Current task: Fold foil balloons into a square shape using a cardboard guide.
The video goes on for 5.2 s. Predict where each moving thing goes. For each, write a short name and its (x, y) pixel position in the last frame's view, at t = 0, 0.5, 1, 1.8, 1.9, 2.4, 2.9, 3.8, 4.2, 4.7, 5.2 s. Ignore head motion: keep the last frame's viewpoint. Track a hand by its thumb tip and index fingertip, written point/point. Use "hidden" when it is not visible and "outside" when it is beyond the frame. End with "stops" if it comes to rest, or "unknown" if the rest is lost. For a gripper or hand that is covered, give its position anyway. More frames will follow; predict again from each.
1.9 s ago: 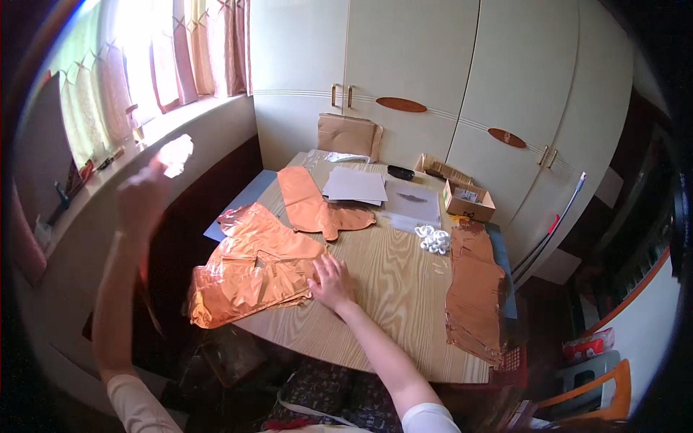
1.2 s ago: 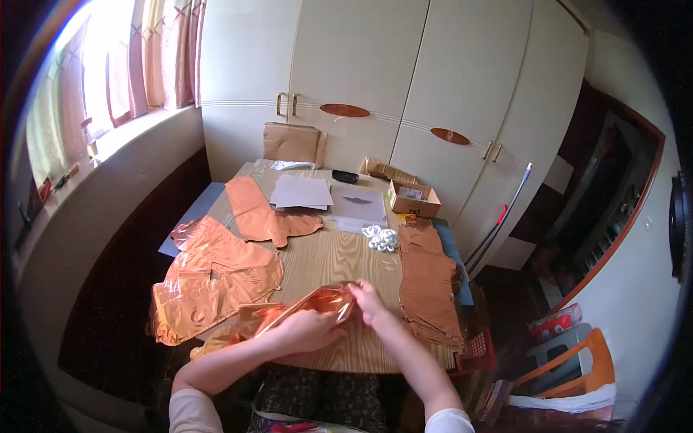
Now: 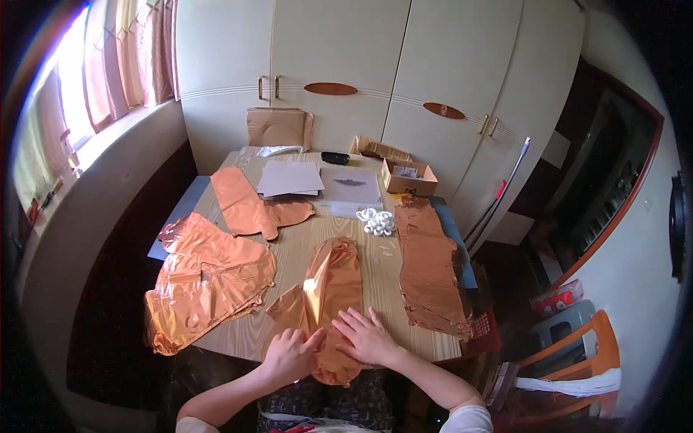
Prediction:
copper foil balloon with red tab: (428, 265) (428, 265) (428, 265) (445, 246) (458, 238) (482, 247) (448, 302) (526, 242) (535, 256) (524, 274) (405, 296)
left hand: (317, 358)/(318, 329) (243, 305)/(252, 295) (316, 338)/(321, 309) (412, 315)/(418, 291) (411, 317)/(417, 297) (417, 301)/(415, 284) (413, 292)/(410, 298) (412, 283)/(409, 292) (420, 280)/(408, 280) (413, 269)/(399, 276) (364, 249)/(367, 257)
right hand: (338, 348)/(336, 321) (378, 346)/(374, 326) (413, 281)/(424, 260) (462, 261)/(456, 258) (471, 256)/(465, 253) (476, 256)/(473, 252) (422, 310)/(425, 306) (549, 239)/(541, 234) (557, 256)/(547, 247) (537, 286)/(525, 281) (388, 341)/(385, 333)

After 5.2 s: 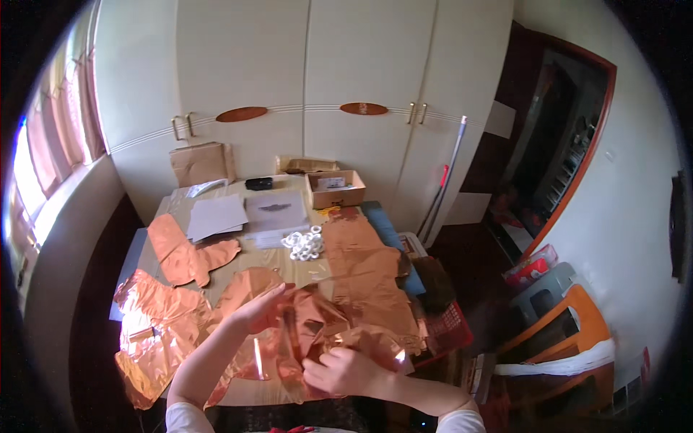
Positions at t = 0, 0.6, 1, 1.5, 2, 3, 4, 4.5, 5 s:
copper foil balloon with red tab: (325, 330) (271, 342) (266, 344) (228, 309) stops
left hand: (282, 284)/(294, 287) (248, 294)/(239, 291) (258, 336)/(250, 307) (264, 339)/(257, 309) (265, 340)/(257, 309) (265, 338)/(256, 307) (163, 404)/(199, 397) outside (256, 410)/(277, 374)
right hand: (320, 376)/(314, 369) (271, 388)/(274, 383) (309, 366)/(310, 349) (320, 349)/(320, 337) (315, 359)/(315, 341) (313, 363)/(308, 342) (322, 360)/(316, 343) (326, 347)/(319, 339) (318, 334)/(309, 323)

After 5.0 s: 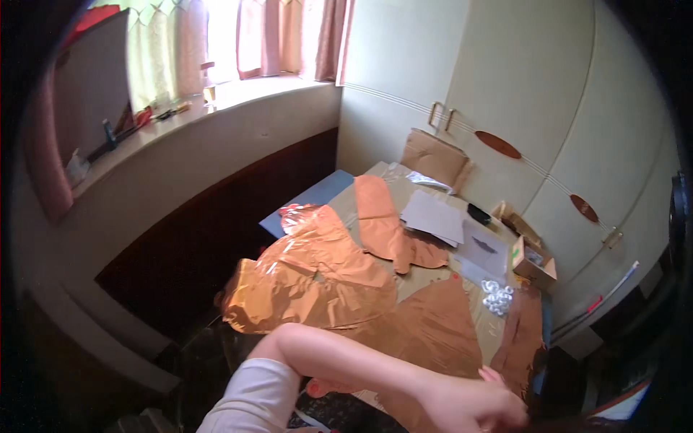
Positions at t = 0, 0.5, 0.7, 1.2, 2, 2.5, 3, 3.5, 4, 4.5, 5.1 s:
copper foil balloon with valve stem: (387, 229) (387, 229) (387, 229) (379, 220) (380, 218) (380, 216) (391, 195) (445, 198) (406, 324) (387, 340) (403, 411)
left hand: outside/(509, 411) (358, 242)/(363, 236) (356, 241)/(361, 234) (356, 244)/(358, 238) (359, 246)/(361, 239) (362, 251)/(368, 240) (365, 253)/(372, 244) (362, 251)/(370, 245) (385, 280)/(396, 303) (385, 305)/(381, 302) (376, 426)/(394, 412)
right hand: (476, 380)/(477, 368) (379, 259)/(381, 251) (375, 258)/(377, 254) (380, 249)/(382, 247) (378, 250)/(379, 248) (380, 242)/(385, 243) (415, 199)/(417, 197) (473, 193)/(474, 173) (438, 365)/(439, 350) (397, 403)/(403, 392) outside/(444, 412)

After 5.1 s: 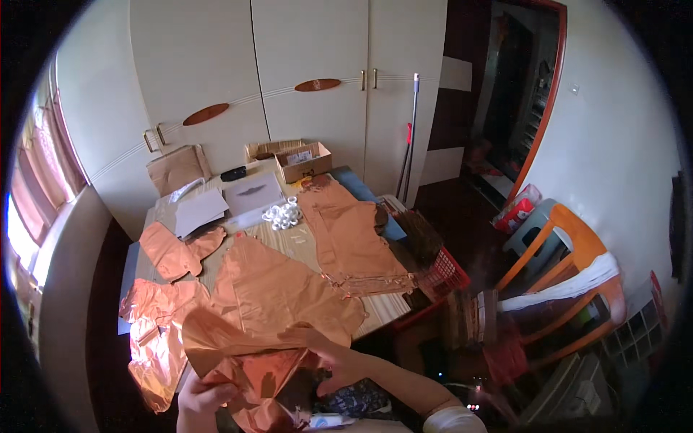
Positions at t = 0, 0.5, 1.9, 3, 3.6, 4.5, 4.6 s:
copper foil balloon with valve stem: (247, 363) (239, 363) (274, 367) (250, 367) (239, 316) (276, 320) (282, 320)
left hand: (221, 388)/(224, 369) (198, 366)/(199, 353) (215, 366)/(217, 352) (208, 370)/(208, 350) (186, 272)/(185, 264) (234, 265)/(233, 261) (239, 266)/(235, 261)
right hand: (313, 394)/(287, 336) (332, 365)/(310, 344) (370, 353)/(367, 345) (289, 388)/(291, 381) (278, 345)/(285, 330) (336, 317)/(339, 303) (340, 318)/(343, 304)

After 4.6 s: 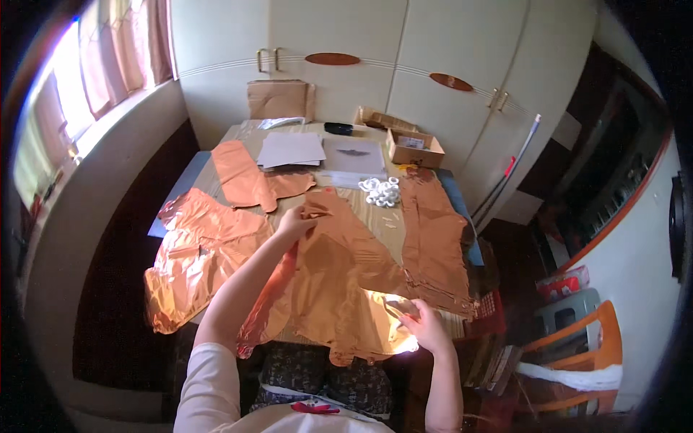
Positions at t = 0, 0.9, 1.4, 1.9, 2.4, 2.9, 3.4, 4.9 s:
copper foil balloon with valve stem: (334, 292) (334, 284) (336, 282) (335, 283) (335, 281) (335, 281) (334, 283) (300, 275)
left hand: (313, 221)/(309, 214) (315, 273)/(313, 244) (316, 282)/(313, 251) (314, 283)/(315, 253) (314, 282)/(315, 253) (315, 282)/(316, 254) (315, 283)/(315, 254) (308, 261)/(314, 250)
right hand: (398, 316)/(404, 304) (406, 319)/(410, 318) (406, 319)/(410, 318) (389, 278)/(399, 268) (355, 254)/(371, 243) (369, 261)/(379, 266) (367, 270)/(364, 254) (313, 254)/(316, 232)

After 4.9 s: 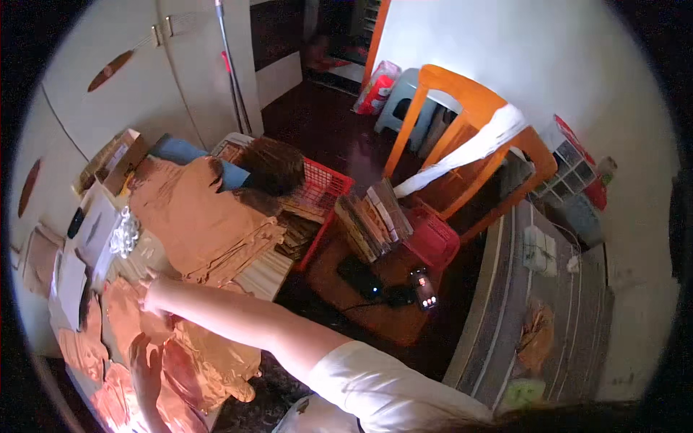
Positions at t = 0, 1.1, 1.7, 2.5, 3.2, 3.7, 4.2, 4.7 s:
copper foil balloon with valve stem: (179, 346) (188, 341) (183, 338) (183, 338) (182, 339) (163, 343) stops
left hand: (154, 351)/(148, 337) (174, 325)/(161, 306) (173, 325)/(158, 305) (171, 325)/(161, 306) (195, 340)/(161, 305) stops
right hand: (162, 327)/(146, 309) (180, 321)/(144, 296) outside (275, 354)/(289, 348) (267, 345)/(270, 342) (243, 387)/(232, 381) (233, 349)/(218, 335) (230, 359)/(212, 344)

